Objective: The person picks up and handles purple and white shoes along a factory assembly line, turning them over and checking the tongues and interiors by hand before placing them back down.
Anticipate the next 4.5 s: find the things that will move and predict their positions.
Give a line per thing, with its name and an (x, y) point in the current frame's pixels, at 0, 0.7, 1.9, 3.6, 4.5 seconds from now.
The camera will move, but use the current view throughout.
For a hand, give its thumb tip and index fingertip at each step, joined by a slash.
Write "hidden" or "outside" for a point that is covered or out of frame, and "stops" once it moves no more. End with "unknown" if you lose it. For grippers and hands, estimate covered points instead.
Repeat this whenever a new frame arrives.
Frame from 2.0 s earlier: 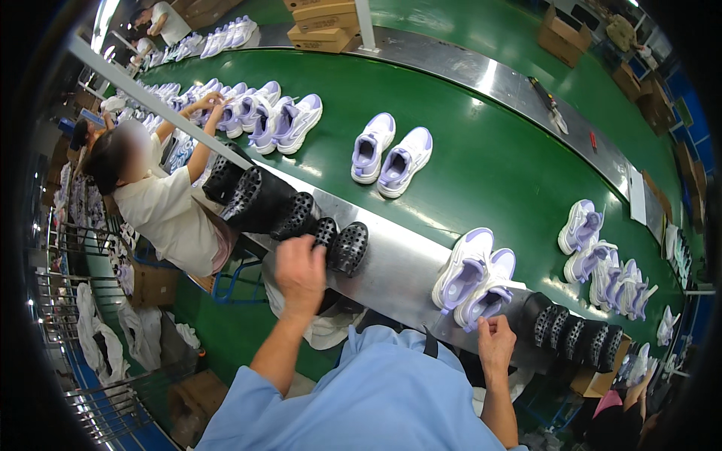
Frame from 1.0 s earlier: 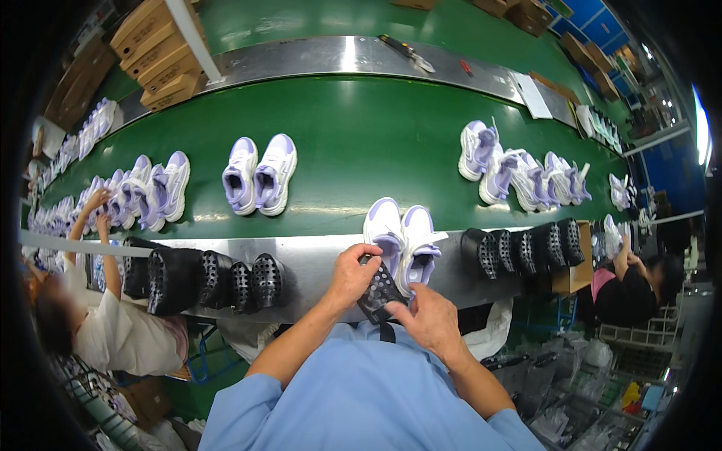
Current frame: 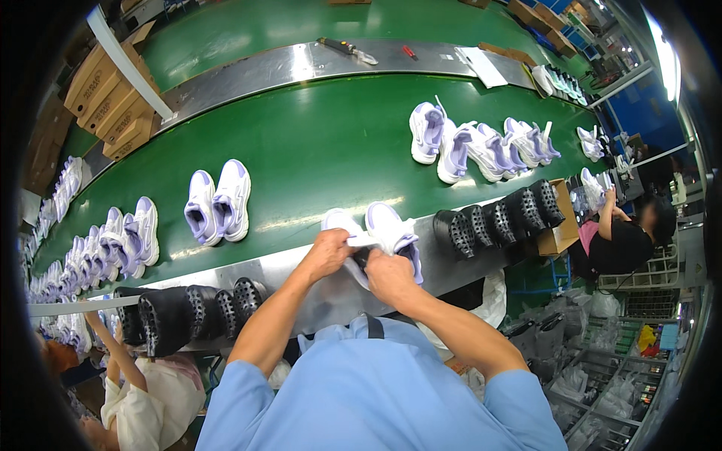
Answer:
white and purple sneaker: (347, 242) (343, 237) (347, 249) (340, 291) (328, 264)
black perforated shoe insert: (362, 257) (346, 250) hidden hidden hidden
left hand: (352, 246)/(353, 240) (337, 259)/(323, 236) (346, 271)/(347, 265) (313, 291)/(335, 268) (327, 296)/(314, 279)
right hand: (366, 272)/(376, 266) (351, 254)/(367, 250) (357, 228)/(356, 236) (348, 293)/(352, 285) (341, 287)/(343, 272)

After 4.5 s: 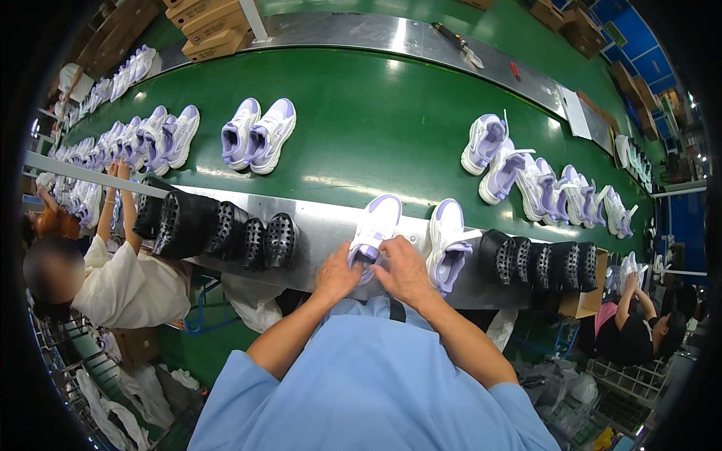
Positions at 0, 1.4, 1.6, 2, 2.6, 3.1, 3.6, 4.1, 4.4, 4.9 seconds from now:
white and purple sneaker: (373, 235) (398, 237) (398, 237) (398, 237) (398, 237) (398, 237) (398, 237) (398, 237) (397, 234) (370, 198)
white and purple sneaker: (447, 245) (458, 236) (454, 231) (452, 233) (440, 238) (439, 246) (432, 236) (438, 234) (426, 235) (398, 206)
left hand: (356, 265)/(350, 243) (433, 267)/(437, 257) (441, 262)/(450, 253) (432, 267)/(435, 262) (424, 261)/(410, 261) (422, 250)/(413, 256) (421, 250)/(415, 257) (415, 257)/(417, 248) (380, 285)/(392, 273) (393, 248)/(384, 236)
right hand: (378, 262)/(386, 249) (437, 266)/(449, 261) (432, 259)/(436, 266) (423, 262)/(428, 264) (438, 257)/(433, 262) (440, 247)/(435, 258) (428, 258)/(427, 266) (430, 261)/(441, 257) (429, 259)/(434, 258) (505, 224)/(519, 211)

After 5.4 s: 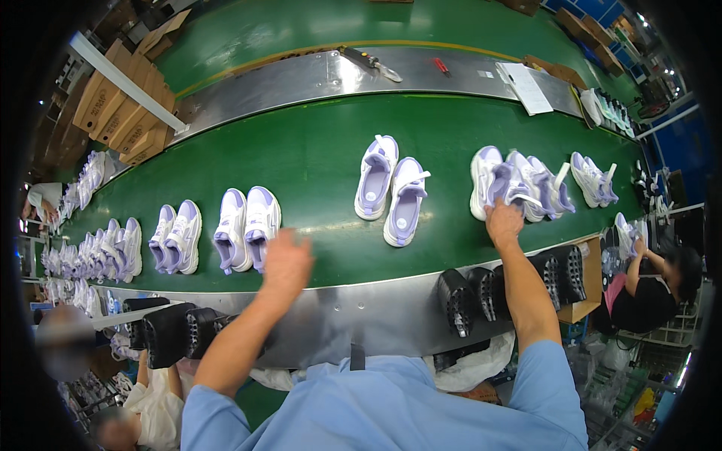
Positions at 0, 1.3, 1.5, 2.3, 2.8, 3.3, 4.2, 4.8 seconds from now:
white and purple sneaker: (376, 177) (326, 325) (332, 325) (321, 320) stops
white and purple sneaker: (406, 201) (366, 297) (374, 298) (382, 284) (391, 278) (386, 287) (390, 297) (397, 291)
white and purple sneaker: (486, 180) (462, 181) stops
white and purple sneaker: (510, 189) (483, 210) stops
black perforated shoe insert: hidden (511, 287) (511, 287) (397, 305) (398, 292) (393, 303) hidden hidden
black perforated shoe insert: hidden hidden hidden hidden hidden (226, 339) (226, 339) (290, 332)
left hand: (304, 259)/(301, 242) (356, 296)/(353, 286) (361, 290)/(356, 283) (388, 298)/(390, 288) (384, 303)/(371, 265) (384, 309)/(372, 274) (252, 348)/(242, 344) (288, 369)/(265, 355)
right hand: (481, 210)/(495, 202) (466, 322)/(489, 312) (506, 307)/(524, 309) (391, 315)/(404, 313) (402, 299)/(413, 288) (392, 310)/(404, 303) (398, 331)/(410, 322) (310, 342)/(313, 325)

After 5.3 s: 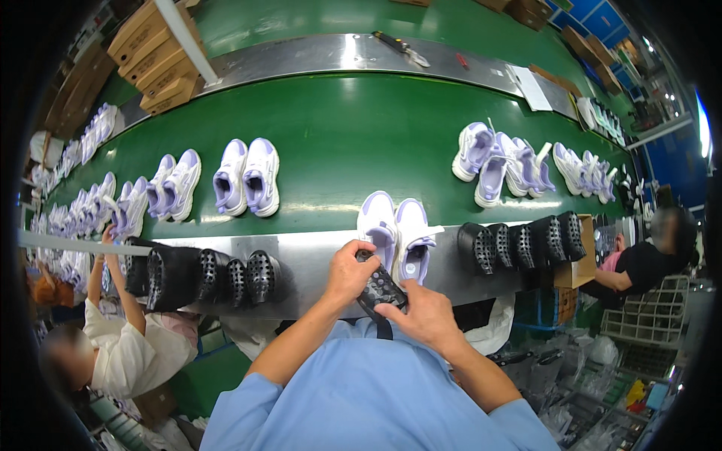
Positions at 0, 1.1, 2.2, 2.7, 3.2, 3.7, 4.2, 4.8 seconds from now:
white and purple sneaker: (377, 229) (378, 237) (367, 224) (282, 160) stops
white and purple sneaker: (413, 241) (413, 241) (399, 225) (323, 160) stops
white and purple sneaker: (473, 150) (473, 150) (473, 150) (473, 150) (464, 143) (432, 161) (378, 231) (385, 231)
white and purple sneaker: (491, 178) (491, 178) (491, 178) (491, 178) (491, 178) (455, 180) (414, 247) (421, 241)
black perforated shoe insert: hidden hidden (399, 230) (321, 154) stops
black perforated shoe insert: (380, 289) (383, 250) (372, 233) hidden hidden hidden hidden hidden
left hand: (376, 259)/(371, 251) (375, 243)/(370, 236) (392, 274)/(391, 253) (396, 193)/(400, 174) (451, 185)/(458, 181) (430, 195)/(439, 183) (393, 277)/(394, 265) (409, 244)/(414, 216)
right hand: (385, 300)/(409, 289) (386, 262)/(395, 252) (407, 268)/(408, 254) (511, 198)/(520, 183) (495, 202)/(506, 206) (467, 182)/(472, 196) (425, 250)/(432, 256) (523, 265)/(540, 266)

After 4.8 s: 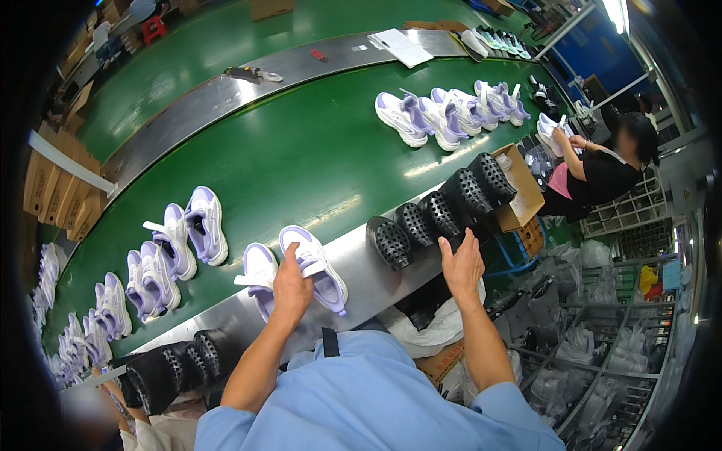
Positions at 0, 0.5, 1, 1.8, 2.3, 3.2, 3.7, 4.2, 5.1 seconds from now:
white and purple sneaker: (261, 280) (261, 280) (261, 280) (261, 280) (289, 269) (261, 273) (283, 261) (291, 264) (296, 268)
white and purple sneaker: (314, 268) (316, 266) (325, 258) (331, 258) (328, 254) (335, 252) stops
black perforated shoe insert: (440, 214) (364, 277) (342, 271) (341, 262) (337, 262) hidden hidden hidden hidden
black perforated shoe insert: hidden hidden hidden (202, 361) (202, 361) (265, 313) (314, 306) (311, 274) (299, 297)
left hand: (306, 275)/(296, 247) (303, 265)/(295, 266) (330, 261)/(329, 259) (329, 266)/(327, 258) (326, 303)/(309, 295) (281, 337)/(252, 325) (297, 279)/(292, 274) (301, 269)/(298, 266) (288, 292)/(281, 284)
right hand: (440, 240)/(463, 231) (385, 290)/(400, 288) (343, 282)/(354, 276) (348, 261)/(355, 253) (339, 267)/(346, 254) (272, 314)/(268, 311) (319, 324)/(341, 308) (313, 285)/(322, 270) (303, 290)/(289, 282)

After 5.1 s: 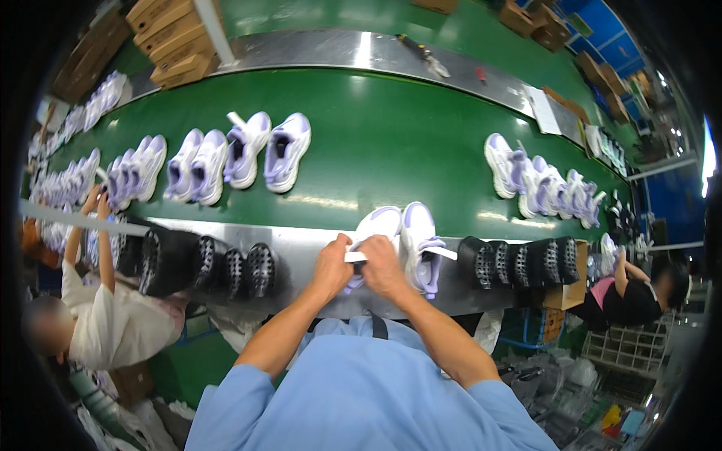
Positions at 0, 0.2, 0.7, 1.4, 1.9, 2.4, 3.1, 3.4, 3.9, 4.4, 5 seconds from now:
white and purple sneaker: (373, 240) (363, 242) (356, 245) (361, 270) (347, 286) (349, 295) (352, 260) (342, 260) (342, 256) (347, 261) (353, 260)
left hand: (349, 257)/(346, 247) (342, 265)/(338, 251) (354, 272)/(356, 267) (333, 291)/(324, 270) (322, 291)/(332, 265) (328, 293)/(343, 270) (343, 290)/(330, 279) (349, 284)/(345, 272) (364, 291)/(362, 284) (350, 296)/(331, 263) (348, 284)/(338, 280)
right hand: (366, 263)/(359, 249) (355, 250)/(354, 237) (370, 225)/(362, 229) (374, 292)/(372, 280) (360, 290)/(369, 290) (353, 297)/(366, 297) (356, 289)/(372, 283) (356, 287)/(367, 285) (362, 284)/(368, 281) stops

